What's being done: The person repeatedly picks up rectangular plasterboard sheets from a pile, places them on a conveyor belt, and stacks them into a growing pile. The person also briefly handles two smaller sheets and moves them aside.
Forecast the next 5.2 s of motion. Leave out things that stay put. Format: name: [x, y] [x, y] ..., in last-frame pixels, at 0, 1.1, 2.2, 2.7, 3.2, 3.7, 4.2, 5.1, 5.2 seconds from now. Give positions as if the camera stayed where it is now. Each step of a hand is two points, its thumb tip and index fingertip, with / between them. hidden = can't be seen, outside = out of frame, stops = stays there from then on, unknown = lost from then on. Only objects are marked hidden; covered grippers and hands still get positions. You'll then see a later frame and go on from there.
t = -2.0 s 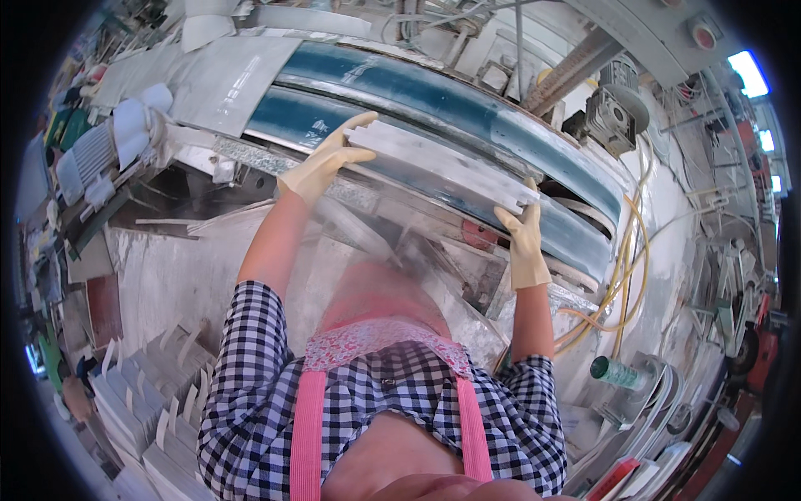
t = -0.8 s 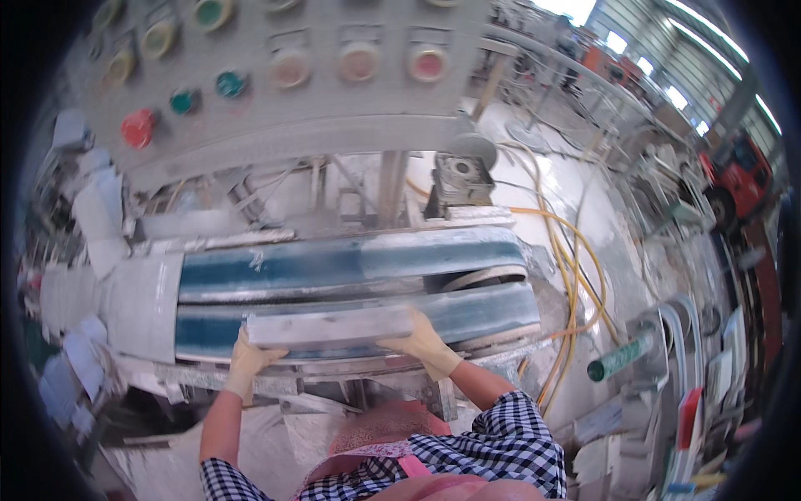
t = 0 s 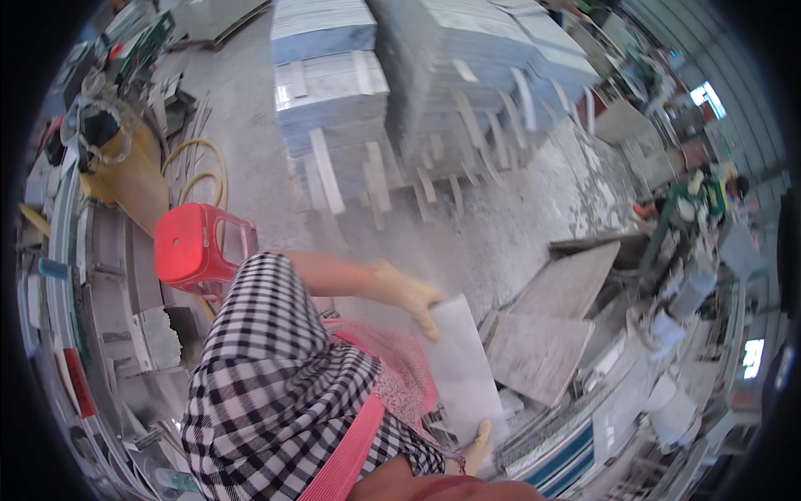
bundle of white marble tiles: [463, 369] [384, 67] [387, 59] [404, 72] [416, 81] [432, 79] stops
left hand: [426, 338]/[437, 317] [324, 121]/[318, 104] [323, 81]/[325, 93] [324, 92]/[331, 99] [338, 106]/[343, 112] [346, 103]/[340, 107] [336, 81]/[325, 76] [438, 176]/[437, 177] [429, 185]/[427, 189]
right hand: [487, 423]/[485, 419] [417, 108]/[423, 94] [440, 69]/[432, 85] [460, 82]/[435, 90] [455, 89]/[447, 98] [488, 185]/[487, 177] [474, 378]/[472, 384] [512, 364]/[509, 366] [500, 371]/[497, 373]

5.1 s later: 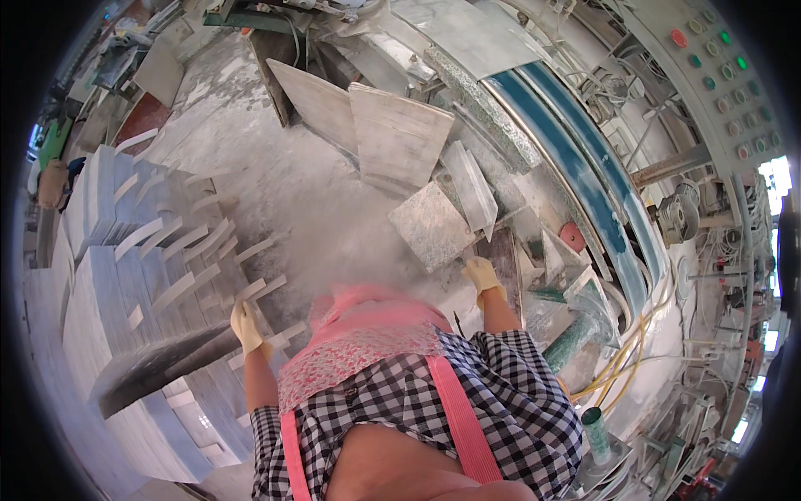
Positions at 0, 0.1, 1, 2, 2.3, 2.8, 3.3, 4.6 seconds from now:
bundle of white marble tiles: hidden hidden hidden [475, 91] [479, 100] [484, 79] [492, 71] [481, 55]
left hand: [245, 302]/[246, 301] [253, 311]/[257, 312] [304, 140]/[305, 141] [391, 80]/[393, 64] [393, 80]/[395, 66] [398, 74]/[396, 70] [476, 83]/[471, 66] [459, 69]/[455, 54]
right hand: [463, 263]/[464, 264] [467, 279]/[468, 280] [478, 191]/[470, 199] [486, 88]/[497, 93] [498, 88]/[505, 99] [482, 85]/[490, 83] [490, 84]/[496, 85] [482, 72]/[492, 69]

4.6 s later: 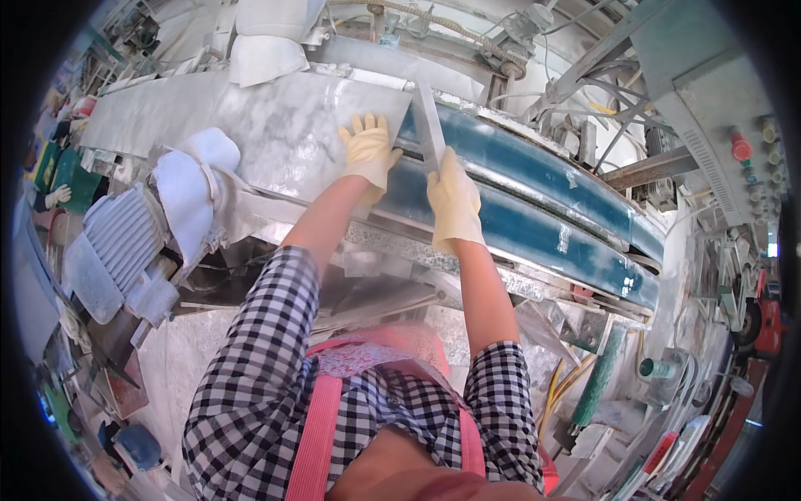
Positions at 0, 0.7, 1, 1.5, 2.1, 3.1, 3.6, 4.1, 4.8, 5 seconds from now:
bundle of white marble tiles: [428, 129] [439, 135] [436, 133] [440, 130] [445, 132] [453, 139] [450, 138] [452, 143] [435, 183] [430, 180]
left hand: [396, 145]/[383, 114] [405, 127]/[408, 127] [390, 121]/[381, 106] [359, 120]/[345, 106] [422, 128]/[425, 133] [314, 98]/[313, 92] [440, 132]/[446, 141] [357, 179]/[360, 175] [363, 166]/[364, 129] [366, 169]/[369, 134]
right hand: [437, 172]/[451, 151] [444, 157]/[459, 141] [443, 156]/[462, 142] [449, 158]/[467, 143] [441, 155]/[466, 151] [456, 163]/[481, 149] [445, 165]/[475, 162] [455, 175]/[476, 160] [489, 219]/[535, 181] [473, 217]/[510, 192]

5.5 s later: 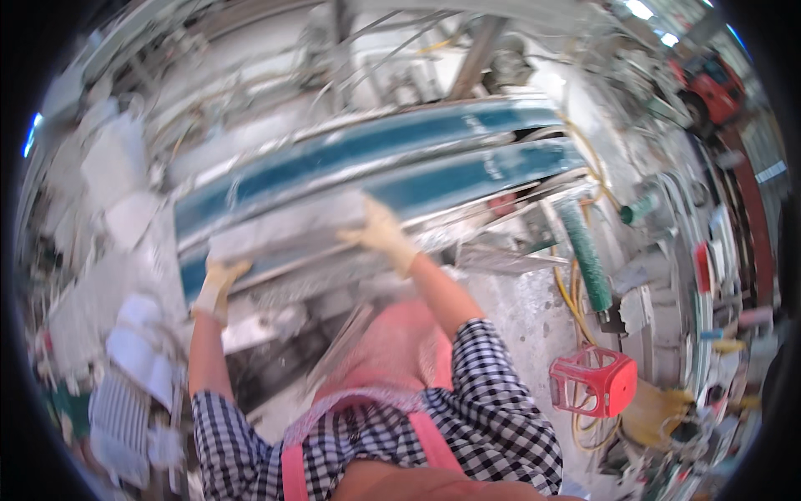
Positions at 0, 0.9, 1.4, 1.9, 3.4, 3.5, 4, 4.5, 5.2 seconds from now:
bundle of white marble tiles: [290, 233] [293, 228] [449, 341] [576, 445] [575, 483] [574, 485] [572, 489] [574, 488] [585, 478]
left hand: [248, 264]/[232, 239] [251, 261]/[243, 235] [390, 305]/[410, 277] [583, 388]/[603, 390] [596, 457]/[590, 461] [604, 460]/[592, 464] [597, 466]/[588, 462] [599, 471]/[593, 465] [547, 348]/[545, 343]
right hand: [337, 234]/[351, 194] [342, 252]/[367, 215] [463, 376]/[487, 365] [539, 461]/[546, 471] outside outside outside outside [378, 380]/[372, 373]

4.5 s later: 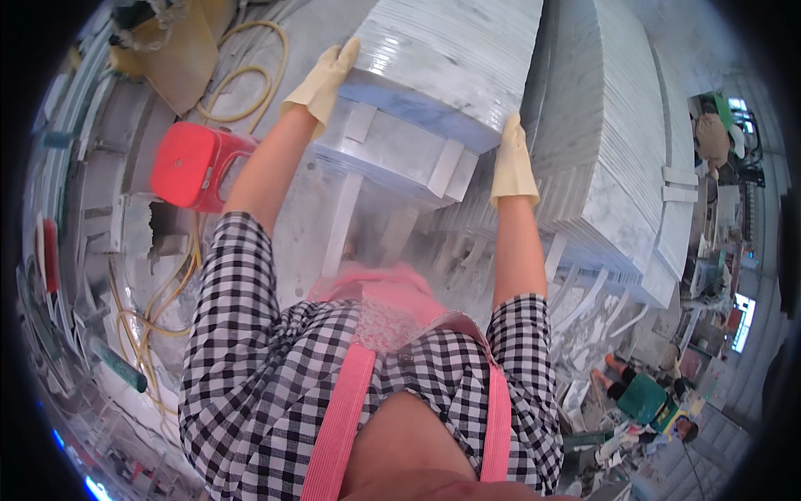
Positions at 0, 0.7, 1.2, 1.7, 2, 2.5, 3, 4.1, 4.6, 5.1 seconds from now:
bundle of white marble tiles: [425, 100] [391, 88] [391, 88] [391, 88] [391, 88] hidden hidden hidden hidden hidden
broken marble tile pieces: hidden hidden [392, 438] [392, 438] [392, 438] [444, 401] [448, 396] [615, 391] [678, 251] [707, 129]
left hand: [353, 46]/[344, 48] [260, 240]/[258, 244] [374, 207]/[367, 210] [399, 223]/[393, 222] [365, 187]/[360, 186] [390, 223]/[382, 212] [427, 252]/[422, 239] [541, 273]/[535, 275] [647, 242]/[640, 243] [712, 172]/[692, 138]
right hand: [506, 123]/[513, 114] [442, 337]/[440, 340] [423, 348]/[418, 347] [392, 391]/[386, 398] [431, 413]/[430, 430] [432, 400]/[428, 407] [428, 395]/[423, 399] [593, 395]/[599, 383] [658, 264]/[653, 252] [694, 170]/[695, 164]

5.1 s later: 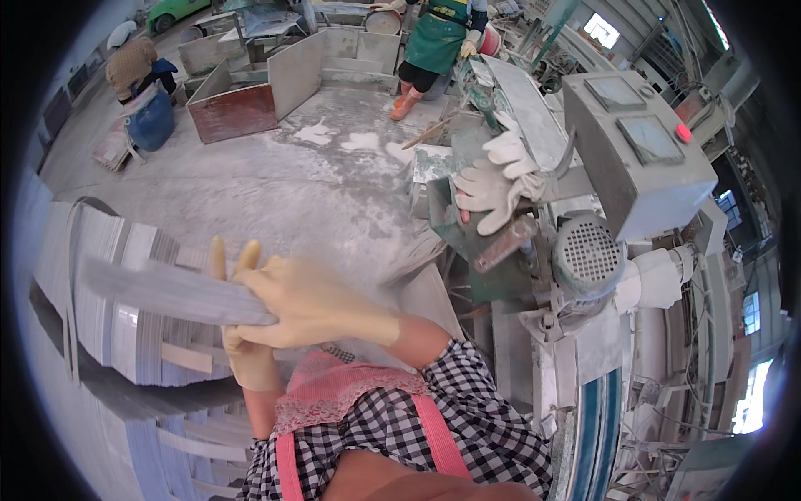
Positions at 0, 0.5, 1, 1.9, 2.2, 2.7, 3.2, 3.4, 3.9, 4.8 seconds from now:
broken marble tile pieces: [182, 294] [140, 224] [144, 150] [166, 88] [238, 74] [282, 49] [301, 44] [310, 41] [308, 47] [300, 50]
grey-veined marble tile piece: hidden hidden hidden hidden hidden [474, 78] [474, 78] [474, 78] [474, 78] [444, 70]
left hand: [239, 322]/[220, 244] [187, 190]/[181, 182] [201, 161]/[186, 163] [209, 112]/[199, 110] [237, 75]/[236, 74] [281, 50]/[284, 53] [306, 48]/[303, 51] [317, 47]/[312, 46] [320, 53]/[313, 50] [306, 54]/[302, 54]
right hand: [248, 332]/[247, 291] [204, 219]/[206, 187] [230, 109]/[222, 94] [224, 60]/[225, 46] [270, 33]/[274, 23] [422, 73]/[415, 79] [465, 100]/[457, 107] [482, 105]/[476, 114] [471, 78]/[464, 89] [441, 64]/[442, 63]

